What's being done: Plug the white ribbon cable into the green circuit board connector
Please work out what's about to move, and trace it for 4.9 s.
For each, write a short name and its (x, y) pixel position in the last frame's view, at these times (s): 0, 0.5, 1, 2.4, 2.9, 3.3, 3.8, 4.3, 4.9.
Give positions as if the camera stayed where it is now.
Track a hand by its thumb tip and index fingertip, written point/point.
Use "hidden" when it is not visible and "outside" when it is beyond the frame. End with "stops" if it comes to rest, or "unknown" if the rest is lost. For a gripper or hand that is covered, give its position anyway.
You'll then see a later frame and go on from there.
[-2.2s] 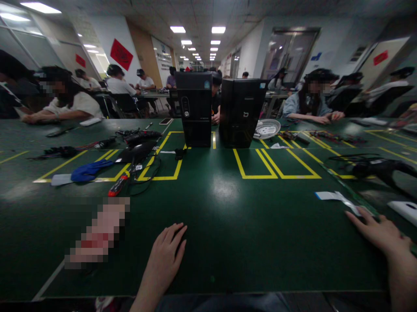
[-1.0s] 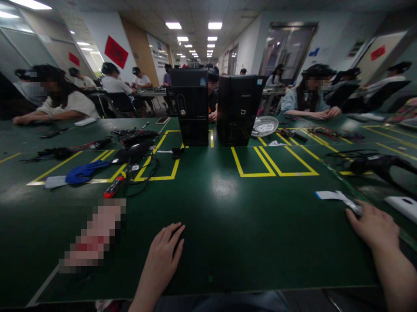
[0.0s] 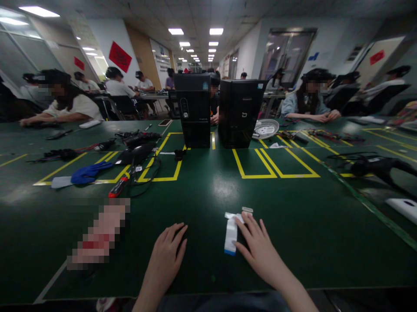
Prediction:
white ribbon cable: (233, 227) (207, 241) stops
long green circuit board: (367, 205) (367, 205) (367, 205) (325, 207) (307, 221) (294, 211) (248, 199) (206, 205) (200, 208)
right hand: (236, 241)/(234, 219) (213, 260)/(208, 230) (310, 207)/(320, 199) (346, 243)/(337, 226) (342, 236)/(333, 223) (322, 227)/(316, 215) (270, 212)/(268, 199) (222, 222)/(225, 205) (216, 226)/(218, 206)

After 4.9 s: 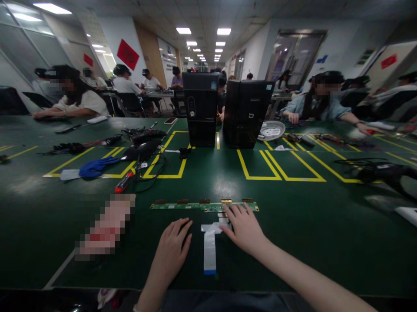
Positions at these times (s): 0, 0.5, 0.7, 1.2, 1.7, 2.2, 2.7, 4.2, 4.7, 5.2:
left hand: (189, 234)/(193, 221) (189, 233)/(192, 221) (198, 233)/(202, 221) (231, 241)/(232, 224) (231, 240)/(232, 223) (230, 240)/(232, 223) (231, 240)/(231, 223) (228, 237)/(231, 223) (229, 238)/(231, 223) (220, 227)/(227, 215)
right hand: (220, 225)/(222, 206) (244, 216)/(233, 211) (240, 219)/(231, 210) stops

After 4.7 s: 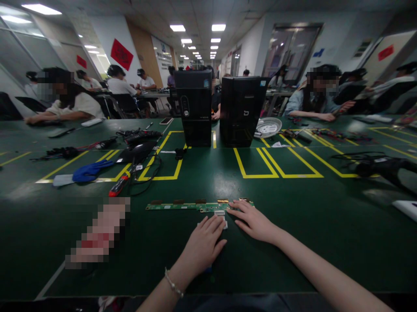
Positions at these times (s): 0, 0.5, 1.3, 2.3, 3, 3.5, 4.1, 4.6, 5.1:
white ribbon cable: (208, 235) (207, 238) (206, 239) (206, 239) (224, 240) (294, 211) (334, 197) (341, 195) (343, 203)
long green circuit board: (200, 206) (200, 206) (200, 206) (200, 206) (220, 209) (303, 199) (352, 195) (359, 194) (366, 202)
left hand: (225, 240)/(227, 224) (215, 228)/(223, 216) (174, 233)/(177, 221) stops
right hand: (237, 221)/(226, 211) (237, 222)/(226, 211) (237, 221)/(227, 210) (226, 237)/(216, 218) (248, 247)/(234, 224) (314, 233)/(310, 214) (345, 213)/(354, 210) (355, 208)/(364, 208) (356, 209)/(366, 215)

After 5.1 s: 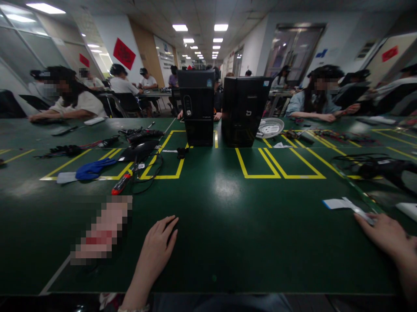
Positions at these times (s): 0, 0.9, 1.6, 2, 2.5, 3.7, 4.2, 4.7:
white ribbon cable: (345, 205) hidden (197, 248) (191, 247) stops
long green circuit board: (366, 199) (366, 199) (366, 199) (366, 199) (366, 199) hidden hidden (308, 208)

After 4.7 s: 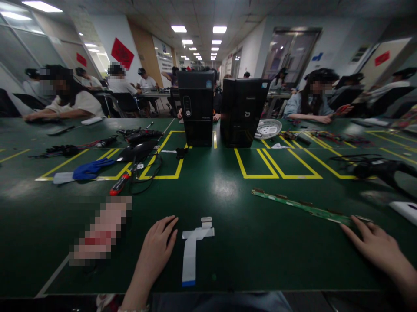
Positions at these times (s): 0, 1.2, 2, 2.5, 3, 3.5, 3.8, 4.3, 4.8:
white ribbon cable: (191, 247) (191, 247) (191, 247) (197, 242) (204, 242) (209, 238) stops
long green circuit board: (305, 207) (201, 207) stops
left hand: (175, 231)/(177, 219) (175, 230)/(178, 219) (175, 230)/(178, 219) (195, 237)/(201, 225) (225, 245)/(225, 229) (233, 244)/(229, 224) (233, 243)/(228, 222) (232, 242)/(227, 222) (231, 240)/(227, 222)
right hand: (348, 229)/(352, 217) (225, 222)/(233, 203) (236, 223)/(227, 212) stops

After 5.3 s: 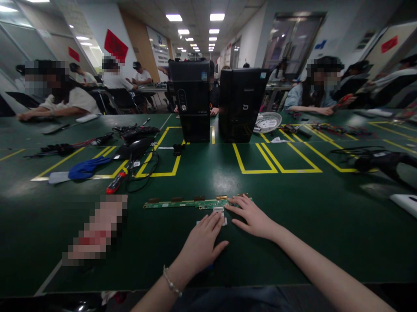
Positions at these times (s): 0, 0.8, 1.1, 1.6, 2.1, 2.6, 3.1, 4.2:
white ribbon cable: (207, 233) (206, 235) (206, 235) (205, 235) (205, 235) (205, 235) (219, 229) (328, 197)
long green circuit board: (198, 205) (198, 205) (198, 205) (198, 205) (198, 205) (199, 203) (222, 200) (346, 196)
left hand: (226, 241)/(225, 218) (220, 238)/(226, 218) (222, 235)/(227, 219) (194, 220)/(200, 209) (172, 231)/(176, 221) stops
right hand: (234, 221)/(224, 206) (233, 221)/(225, 206) (233, 221)/(224, 207) (233, 221)/(225, 206) (234, 220)/(225, 207) (229, 228)/(219, 213) (246, 236)/(236, 215) (338, 221)/(356, 203)

